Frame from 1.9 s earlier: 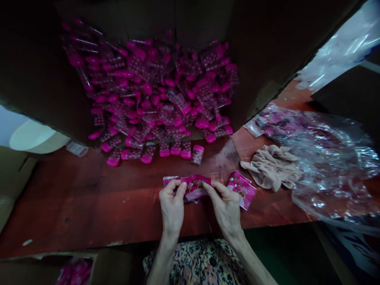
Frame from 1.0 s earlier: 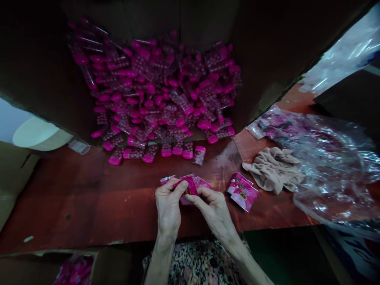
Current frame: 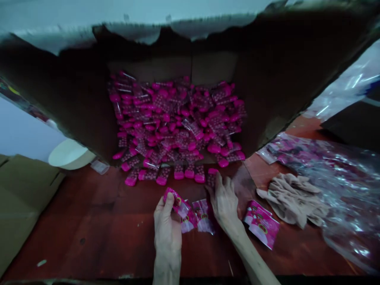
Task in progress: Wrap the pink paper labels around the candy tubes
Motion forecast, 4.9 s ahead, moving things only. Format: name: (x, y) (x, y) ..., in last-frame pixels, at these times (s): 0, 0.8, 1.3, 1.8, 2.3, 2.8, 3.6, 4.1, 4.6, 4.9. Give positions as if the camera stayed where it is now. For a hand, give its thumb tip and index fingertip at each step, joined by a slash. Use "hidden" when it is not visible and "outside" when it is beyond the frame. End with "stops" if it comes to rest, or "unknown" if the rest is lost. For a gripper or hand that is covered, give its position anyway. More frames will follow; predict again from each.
pink printed label sleeve: (176, 201) (182, 189) (186, 184) (191, 180) (194, 181) (193, 184) (196, 193) (196, 196) (187, 198) (189, 201)
clear candy tube with pink cap: (212, 178) (209, 211) (207, 214) (207, 208) (207, 208) (207, 209) (208, 215) (205, 216) (197, 222) (198, 222)
left hand: (172, 191)/(170, 193) (171, 177)/(177, 182) unknown
right hand: (210, 182)/(212, 173) (216, 220)/(213, 200) (213, 219)/(209, 201) (215, 218)/(213, 197) (213, 212)/(208, 195) (211, 216)/(206, 205) (212, 220)/(208, 212) (211, 219)/(203, 220) (204, 222)/(194, 224) (203, 225)/(195, 224)

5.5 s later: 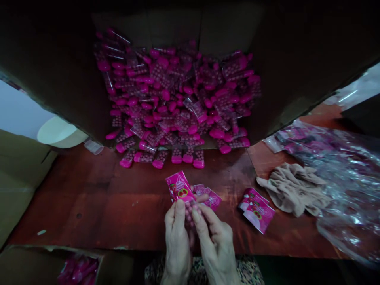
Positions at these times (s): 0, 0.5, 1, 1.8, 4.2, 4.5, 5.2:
pink printed label sleeve: (180, 188) (176, 189) (174, 188) (173, 195) (168, 205) (156, 203) (120, 232)
clear candy tube with pink cap: (188, 211) (185, 210) (183, 208) (181, 210) (172, 209) (157, 204) (120, 232)
left hand: (182, 197)/(195, 192) (175, 195)/(187, 185) (173, 193)/(185, 189) (175, 199)/(189, 191) (174, 211)/(182, 225) (163, 206)/(172, 205) (117, 236)/(128, 233)
right hand: (193, 214)/(186, 208) (191, 211)/(183, 214) (189, 212)/(181, 212) (186, 221)/(180, 212) (177, 217)/(175, 227) (180, 216)/(176, 215) (264, 175)/(269, 172)

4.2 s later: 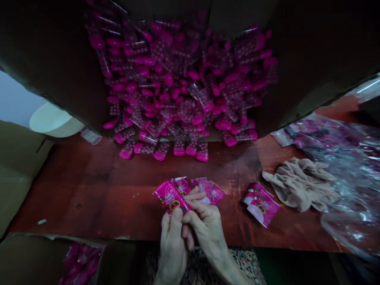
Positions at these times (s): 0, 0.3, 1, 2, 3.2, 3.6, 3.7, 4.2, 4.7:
pink printed label sleeve: (171, 199) (158, 196) (121, 225) (171, 243) hidden hidden hidden hidden hidden
clear candy tube with pink cap: (175, 203) (159, 198) (121, 225) (171, 242) hidden hidden hidden hidden hidden
pink printed label sleeve: (215, 192) (215, 192) (215, 192) (215, 192) (215, 195) (206, 189) (204, 188) (200, 194) (194, 198)
left hand: (178, 205)/(185, 219) (165, 200)/(175, 198) (118, 229)/(129, 226) (164, 231)/(170, 220) unknown
right hand: (180, 211)/(178, 221) (183, 210)/(179, 209) (274, 170)/(279, 167) (176, 225)/(166, 229) (214, 197)/(212, 195) (216, 194)/(210, 191) (219, 196)/(212, 192) (206, 204)/(207, 202) (205, 207)/(202, 213)

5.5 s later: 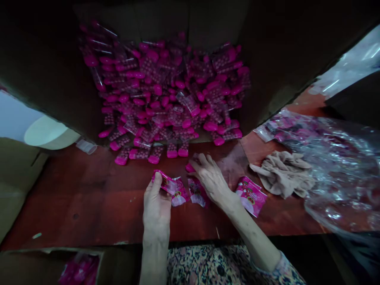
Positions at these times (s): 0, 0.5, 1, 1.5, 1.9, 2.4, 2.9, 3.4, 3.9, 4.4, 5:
pink printed label sleeve: (168, 183) (167, 184) (170, 179) (172, 178) (175, 179) (184, 183) (176, 180) (178, 180) (180, 176) (188, 173) (179, 170)
clear candy tube with pink cap: (193, 168) (192, 166) (188, 188) (189, 190) (195, 187) (205, 181) (202, 185) (195, 192) (194, 190) (199, 190) (192, 187)
left hand: (159, 174)/(159, 175) (157, 173)/(159, 176) (161, 170)/(166, 175) (168, 169)/(170, 175) (173, 170)/(172, 175) (184, 176)/(184, 177) (171, 173)/(173, 178) (175, 173)/(175, 176) (186, 176)/(183, 175) (196, 182)/(196, 176) (187, 176)/(193, 177)
right hand: (193, 170)/(189, 165) (195, 167)/(192, 167) (189, 186)/(185, 190) (189, 188)/(188, 195) (195, 183)/(193, 190) (194, 180)/(199, 175) (201, 182)/(197, 186) (193, 188)/(192, 198) (191, 190)/(192, 198) (190, 195)/(191, 189) (198, 198)/(196, 190)

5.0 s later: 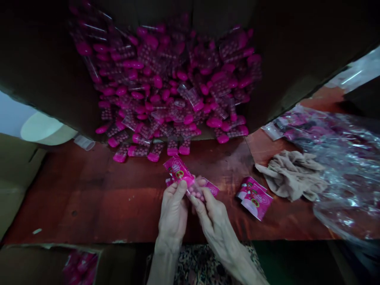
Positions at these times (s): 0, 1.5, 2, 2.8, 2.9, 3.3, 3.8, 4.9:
pink printed label sleeve: (179, 171) (168, 182) (170, 196) hidden hidden hidden hidden hidden
clear candy tube with pink cap: (192, 188) (181, 198) (176, 203) hidden hidden hidden hidden hidden
pink printed label sleeve: (210, 188) (210, 188) (210, 188) (210, 188) (210, 188) (200, 186) (192, 194) (153, 182)
clear candy tube with pink cap: (185, 146) (185, 146) (185, 146) (185, 146) (185, 146) (185, 146) (185, 146) (185, 164)
left hand: (187, 178)/(194, 178) (169, 195)/(178, 190) (172, 201)/(185, 198) (134, 218)/(139, 209) (164, 207)/(167, 198) (181, 202)/(182, 194) (187, 195)/(188, 192) (141, 176)/(140, 177)
right hand: (198, 201)/(196, 190) (178, 207)/(178, 204) (170, 212)/(181, 237) unknown

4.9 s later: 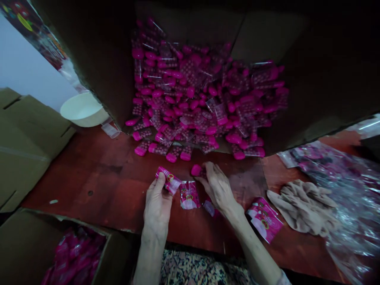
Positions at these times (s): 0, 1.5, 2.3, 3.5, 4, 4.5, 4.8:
pink printed label sleeve: (168, 180) (186, 177) (187, 181) (192, 180) (193, 179) (188, 180) (182, 186)
clear candy tube with pink cap: (200, 170) (204, 196) (208, 199) (199, 197) (201, 196) (197, 196) (195, 200)
left hand: (164, 172)/(163, 172) (198, 182)/(198, 179) (202, 188)/(198, 177) (197, 190)/(201, 190) (192, 191)/(197, 188) (190, 190)/(195, 188) (176, 183)/(170, 176)
right hand: (199, 175)/(201, 171) (195, 198)/(202, 191) (199, 197)/(205, 193) (201, 200)/(200, 186) (203, 197)/(199, 186) (201, 196)/(195, 186) (196, 201)/(192, 192)

